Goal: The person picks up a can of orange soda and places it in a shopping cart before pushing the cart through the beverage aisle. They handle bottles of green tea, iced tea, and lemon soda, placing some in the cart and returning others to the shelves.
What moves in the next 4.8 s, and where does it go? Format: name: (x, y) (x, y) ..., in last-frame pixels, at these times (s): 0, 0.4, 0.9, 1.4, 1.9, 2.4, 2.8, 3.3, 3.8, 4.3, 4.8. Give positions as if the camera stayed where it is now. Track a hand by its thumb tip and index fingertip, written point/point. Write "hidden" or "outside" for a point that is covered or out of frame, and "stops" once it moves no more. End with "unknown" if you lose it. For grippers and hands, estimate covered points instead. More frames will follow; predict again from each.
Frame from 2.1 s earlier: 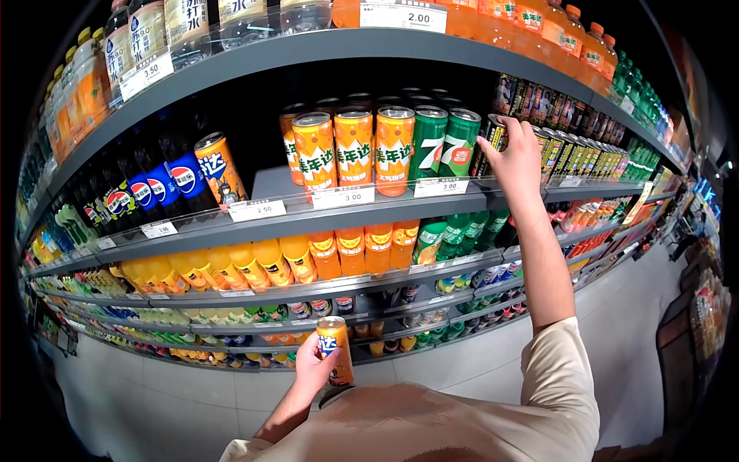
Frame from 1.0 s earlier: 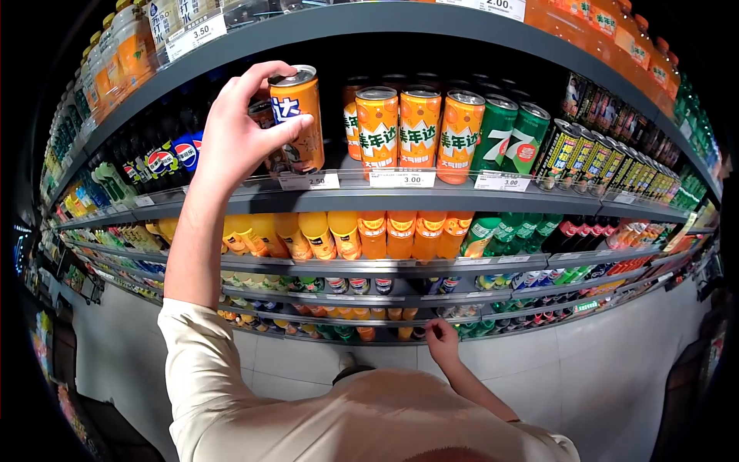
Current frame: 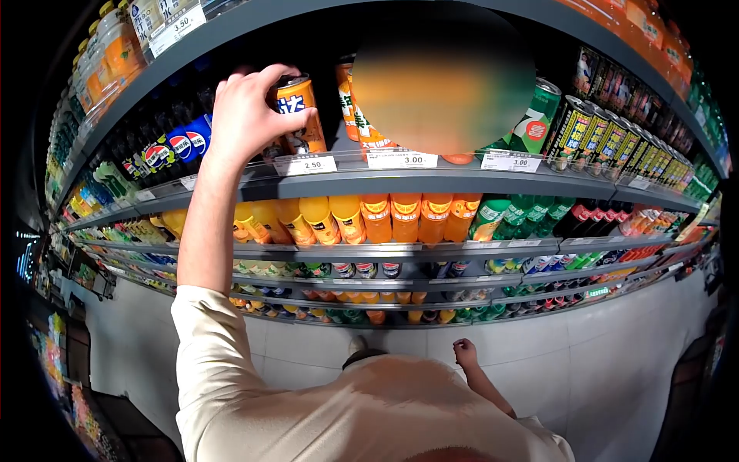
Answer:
left hand: (302, 111)/(290, 74) (299, 114)/(292, 75) (349, 368)/(346, 350) (278, 421)/(281, 421) (259, 416)/(261, 414) (203, 381)/(204, 379) (214, 418)/(218, 420) (182, 395)/(186, 398) (124, 336)/(129, 338) (130, 352)/(133, 355) (120, 341)/(123, 344)
right hand: (457, 344)/(455, 343) (470, 396)/(470, 396) (463, 365)/(462, 366) (411, 371)/(414, 373) (308, 358)/(313, 357) (304, 348)/(309, 350) (227, 311)/(230, 313) (187, 308)/(191, 308) (155, 294)/(158, 295) (149, 289)/(150, 289) (120, 283)/(121, 284)

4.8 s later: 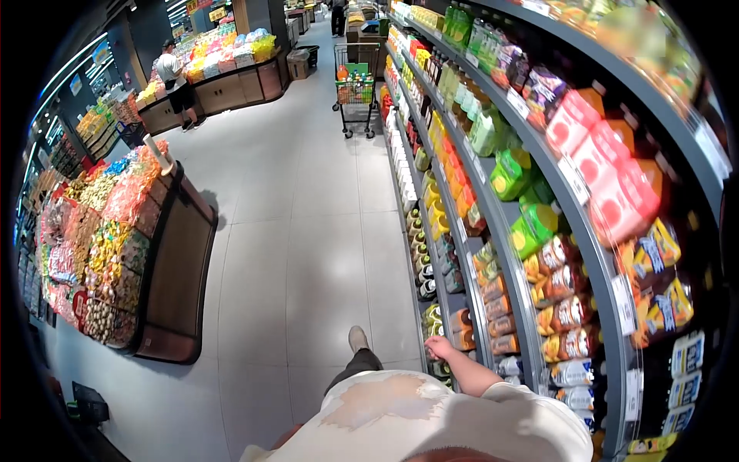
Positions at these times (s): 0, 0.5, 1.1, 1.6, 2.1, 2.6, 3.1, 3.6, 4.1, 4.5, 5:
left hand: (310, 420)/(310, 424) (308, 252)/(308, 258) (301, 230)/(300, 236) (310, 186)/(310, 192) (320, 116)/(320, 120) (319, 107)/(318, 111) (322, 94)/(322, 96) (327, 76)/(326, 79) stops
right hand: (425, 342)/(425, 344) (432, 292)/(431, 294) (414, 196)/(415, 201) (389, 147)/(387, 149) (396, 131)/(394, 132) (382, 105)/(382, 107) (363, 76)/(362, 76) (354, 80)/(353, 81) (352, 79)/(354, 79) (351, 81)/(352, 81) (349, 85)/(350, 84)

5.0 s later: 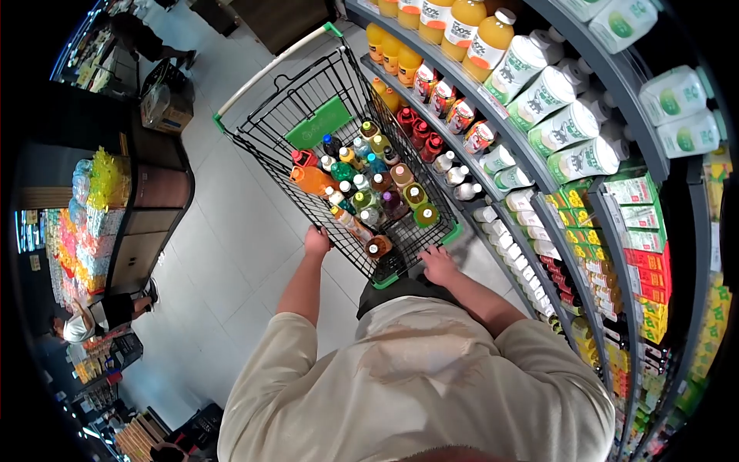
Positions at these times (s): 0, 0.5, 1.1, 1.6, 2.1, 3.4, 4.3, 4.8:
wire shopping cart with green trim: (350, 167) (350, 167) (350, 167) (350, 167) (350, 167) (449, 268) (473, 311) (489, 342)
left hand: (325, 226)/(322, 232) (329, 225)/(326, 231) (284, 181)/(281, 175) (274, 177)/(269, 167) (280, 198)/(278, 190) (394, 287)/(402, 281) (429, 256)/(414, 254) (449, 303)/(444, 295)
right hand: (428, 269)/(422, 259) (430, 265)/(424, 255) (398, 278)/(402, 272) (403, 283)/(401, 280) (418, 303)/(414, 300) (445, 351)/(457, 344) (439, 355)/(438, 352) (451, 380)/(468, 389)

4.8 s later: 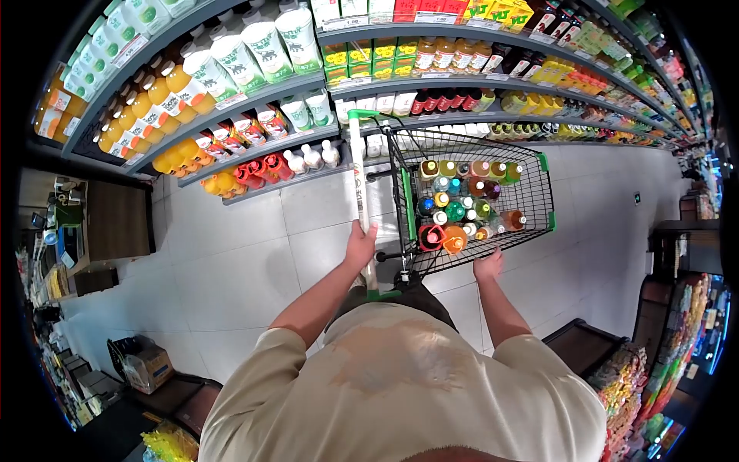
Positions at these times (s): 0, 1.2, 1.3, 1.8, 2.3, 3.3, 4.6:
wire shopping cart with green trim: (460, 202) (544, 204) (550, 201) (570, 189) (584, 170) (612, 166) (640, 163)
left hand: (373, 225)/(367, 225) (488, 229)/(470, 203) (494, 229)/(476, 203) (533, 220)/(522, 200) (564, 150)/(567, 139) (590, 135)/(583, 128) (629, 137)/(624, 132)
right hand: (477, 259)/(498, 247) (494, 276)/(492, 276) (501, 276)/(498, 275) (531, 266)/(529, 266) (561, 256)/(560, 258) (596, 240)/(595, 240) (632, 219)/(629, 217)

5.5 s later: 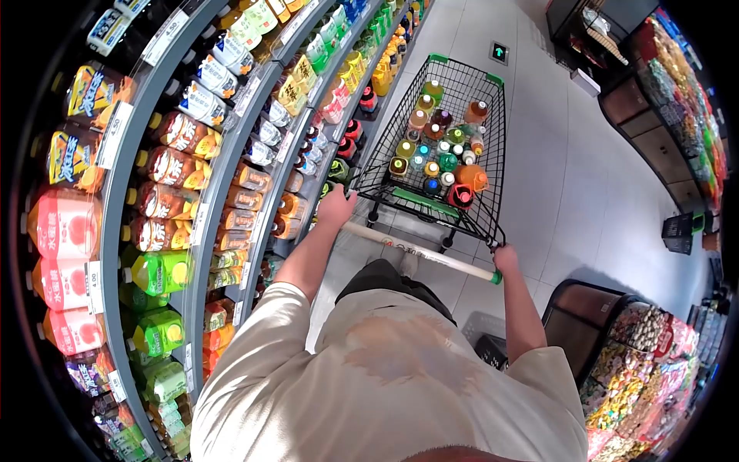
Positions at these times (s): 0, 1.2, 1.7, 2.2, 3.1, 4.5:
wire shopping cart with green trim: (436, 156) (450, 104) (446, 95) (451, 91) (450, 90) hidden
large green grape tea bottle: (455, 136) (455, 136) (455, 136) (455, 136) (437, 28) (280, 353)
left hand: (354, 193)/(341, 193) (384, 99)/(370, 100) (387, 85)/(375, 87) (392, 76)/(380, 77) (389, 76)/(378, 79) (272, 405)/(254, 351)
right hand: (496, 248)/(497, 249) (511, 167)/(509, 168) (516, 138)/(515, 138) (457, 75)/(456, 74) (460, 54)/(461, 51) (239, 336)/(237, 339)

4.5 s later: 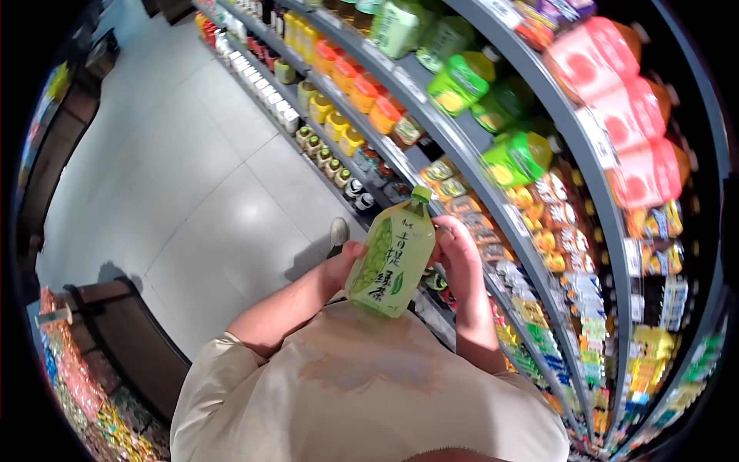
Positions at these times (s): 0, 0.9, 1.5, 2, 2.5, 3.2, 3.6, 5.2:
large green grape tea bottle: (391, 256) (267, 124) (236, 77) (211, 73) (214, 80) (253, 118) (354, 138) (456, 126)
left hand: (363, 244)/(422, 246) (200, 77)/(245, 77) (184, 53)/(193, 42) (200, 39)/(198, 31) (196, 46)/(199, 37) (206, 76)/(222, 55) (244, 98)/(258, 79) (259, 142)/(257, 142)
right hand: (442, 237)/(435, 221) (234, 43)/(236, 50) (181, 36)/(197, 14) (203, 17)/(208, 10) (193, 30)/(212, 24) (203, 57)/(231, 56) (301, 53)/(338, 53) (247, 281)/(257, 282)

